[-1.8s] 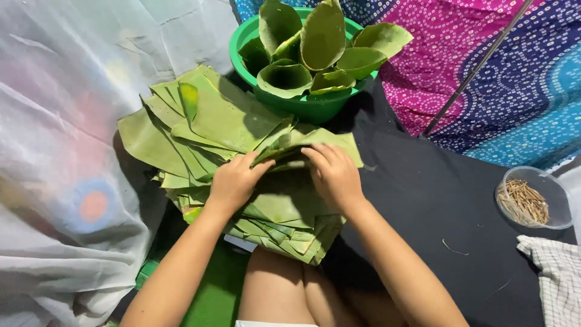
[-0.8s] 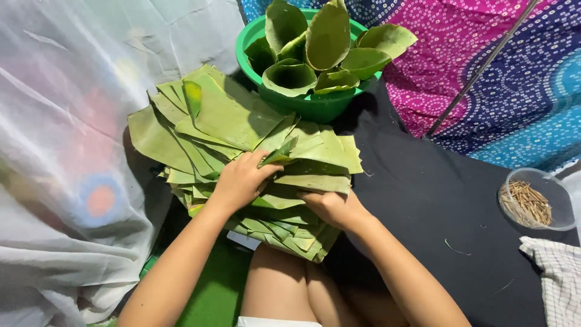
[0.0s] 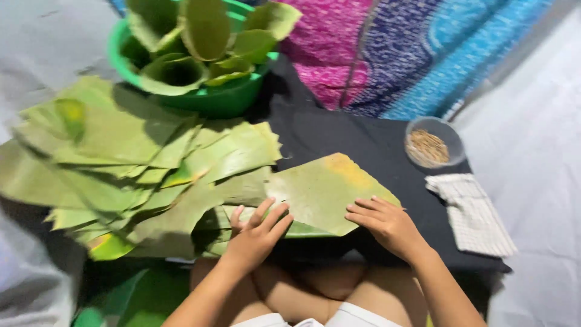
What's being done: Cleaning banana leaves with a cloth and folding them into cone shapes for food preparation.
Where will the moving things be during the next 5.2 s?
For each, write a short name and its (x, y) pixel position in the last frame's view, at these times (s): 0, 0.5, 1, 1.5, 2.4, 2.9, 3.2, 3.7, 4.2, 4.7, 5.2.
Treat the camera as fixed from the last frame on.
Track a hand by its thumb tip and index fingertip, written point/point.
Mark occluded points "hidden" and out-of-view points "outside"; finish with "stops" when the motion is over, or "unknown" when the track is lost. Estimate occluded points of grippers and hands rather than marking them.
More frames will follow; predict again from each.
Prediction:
banana leaf with yellow patch: (322, 195) (375, 199) (372, 189) (376, 196) stops
white checked cloth: (472, 213) (472, 213) (472, 213) (456, 195) (336, 187) (360, 190) (323, 188) (379, 184) (367, 200) (450, 204) (347, 197)
left hand: (280, 229)/(288, 215) (322, 235)/(322, 222) (303, 223)/(296, 229) (305, 223)/(295, 199) (291, 217)/(288, 196) (293, 216)/(287, 196) (292, 217)/(287, 195) (291, 214)/(287, 195) (291, 213)/(287, 193) (292, 211)/(287, 192) (294, 207)/(286, 193)
right hand: (363, 224)/(350, 214) (395, 249)/(384, 230) (402, 235)/(391, 225) (461, 198)/(463, 190) (318, 196)/(323, 173) (341, 195)/(352, 174) (298, 199)/(295, 179) (360, 186)/(358, 171) (327, 206)/(332, 183) (429, 206)/(424, 185) (311, 200)/(305, 181)

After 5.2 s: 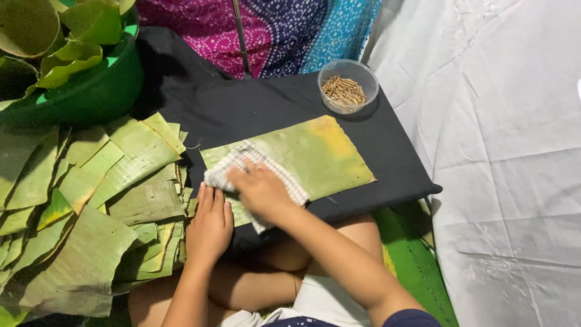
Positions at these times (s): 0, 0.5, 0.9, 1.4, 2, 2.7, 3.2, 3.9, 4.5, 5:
banana leaf with yellow patch: (292, 165) (292, 165) (277, 179) (268, 184) (268, 185) (268, 177) stops
white checked cloth: (254, 182) (343, 150) (381, 156) (381, 156) (381, 156) (353, 150) (243, 178) (245, 189) (344, 153) (264, 167)
left hand: (228, 203)/(218, 191) (228, 206)/(219, 189) (254, 228)/(235, 192) (218, 202)/(229, 194) (208, 187)/(203, 175) (229, 227)/(216, 202) stops
right hand: (243, 189)/(229, 172) (326, 153)/(318, 135) (359, 186)/(344, 163) (366, 177)/(355, 169) (330, 119)/(331, 109) (364, 139)/(361, 123) (230, 199)/(219, 175) (228, 204)/(224, 179) (335, 147)/(337, 134) (245, 178)/(241, 153)

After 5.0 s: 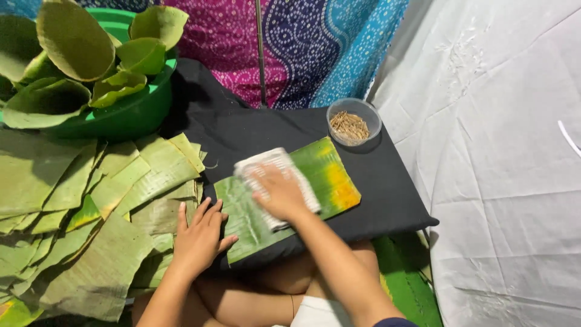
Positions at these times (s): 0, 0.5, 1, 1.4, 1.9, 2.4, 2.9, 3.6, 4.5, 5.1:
banana leaf with yellow patch: (304, 186) (304, 186) (282, 201) (279, 197) (270, 221) (275, 228) (275, 224) (268, 260) (263, 221) (268, 203)
white checked cloth: (277, 186) (377, 179) (388, 185) stops
left hand: (235, 239)/(221, 218) (240, 249)/(231, 222) (237, 255)/(244, 238) (226, 225)/(231, 211) (224, 222)/(222, 221) (224, 228)/(223, 220) (267, 229)/(232, 191) (266, 275)/(277, 247) (266, 257)/(271, 249) (251, 209)/(273, 235)
right hand: (254, 196)/(252, 172) (372, 178)/(365, 161) (341, 199)/(358, 180) (365, 158)/(356, 155) (316, 153)/(338, 140) (295, 204)/(303, 193) (302, 233)/(298, 222) (316, 248)/(314, 253) (321, 192)/(307, 191) (309, 202)/(310, 150)

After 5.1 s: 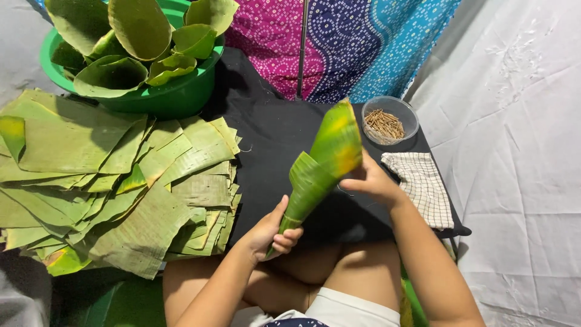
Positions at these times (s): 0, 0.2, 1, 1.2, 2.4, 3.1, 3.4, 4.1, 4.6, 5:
banana leaf with yellow patch: (320, 173) (319, 158) (325, 151) (320, 149) (342, 128) (354, 91) (356, 91) (356, 91) (298, 126) (294, 134)
small wooden pin: hidden hidden hidden hidden hidden hidden hidden (372, 120) (323, 160) (316, 169)
left hand: (283, 191)/(301, 218) (287, 187)/(309, 215) (305, 211)/(303, 194) (301, 205)/(305, 193) (323, 168)/(328, 163) (352, 120)/(358, 117) (354, 120)/(361, 118) (353, 122)/(355, 122) (302, 165)/(309, 159) (297, 175)/(303, 168)
right hand: (339, 192)/(345, 141) (307, 218)/(350, 150) (300, 205)/(341, 157) (298, 201)/(337, 151) (333, 172)/(334, 156) (373, 121)/(373, 122) (376, 122)/(375, 120) (385, 115)/(388, 112) (333, 162)/(339, 160) (326, 170)/(332, 167)

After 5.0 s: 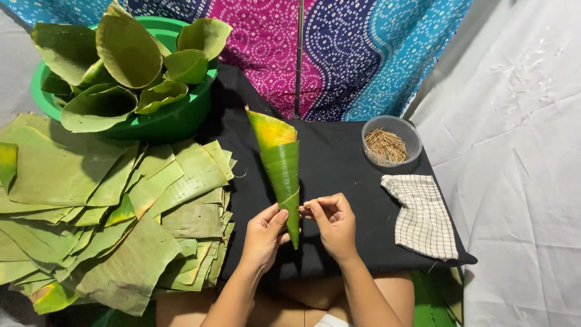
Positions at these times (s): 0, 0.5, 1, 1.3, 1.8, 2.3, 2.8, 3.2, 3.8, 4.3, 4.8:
banana leaf with yellow patch: (281, 168) (284, 167) (283, 165) (280, 170) (283, 170) (288, 172) (294, 175) stops
small wooden pin: (303, 207) (302, 207) (301, 207) (297, 213) (301, 211) (301, 211) (304, 217) stops
left hand: (284, 213)/(291, 203) (285, 212)/(293, 203) (285, 213)/(284, 201) (282, 215)/(280, 202) (283, 215)/(279, 203) (285, 218)/(283, 207) (287, 221)/(287, 211) stops
right hand: (314, 208)/(320, 205) (316, 209)/(315, 194) (307, 214)/(300, 206) (305, 217)/(305, 205) (312, 211)/(305, 211) (311, 209)/(303, 211) (312, 217)/(310, 214) (314, 211)/(312, 211) stops

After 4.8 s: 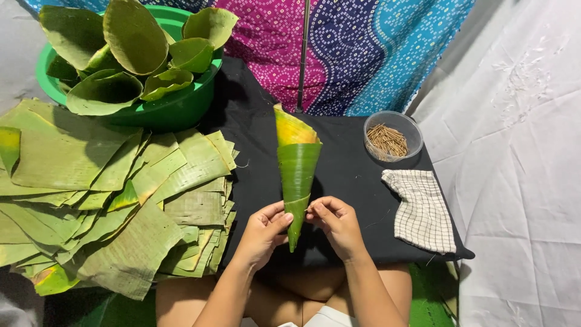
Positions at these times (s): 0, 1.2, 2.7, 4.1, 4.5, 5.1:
banana leaf with yellow patch: (298, 168) (296, 169) (316, 170) (308, 166) (304, 180) (310, 173)
left hand: (291, 217)/(290, 204) (290, 217)/(288, 204) (285, 213)/(287, 201) (298, 230)/(291, 203) (281, 227)/(299, 213) (278, 222)/(295, 227)
right hand: (316, 203)/(312, 206) (310, 208)/(309, 210) (309, 204)/(341, 181) (305, 212)/(312, 195) (305, 214)/(326, 189) (322, 204)/(316, 192)

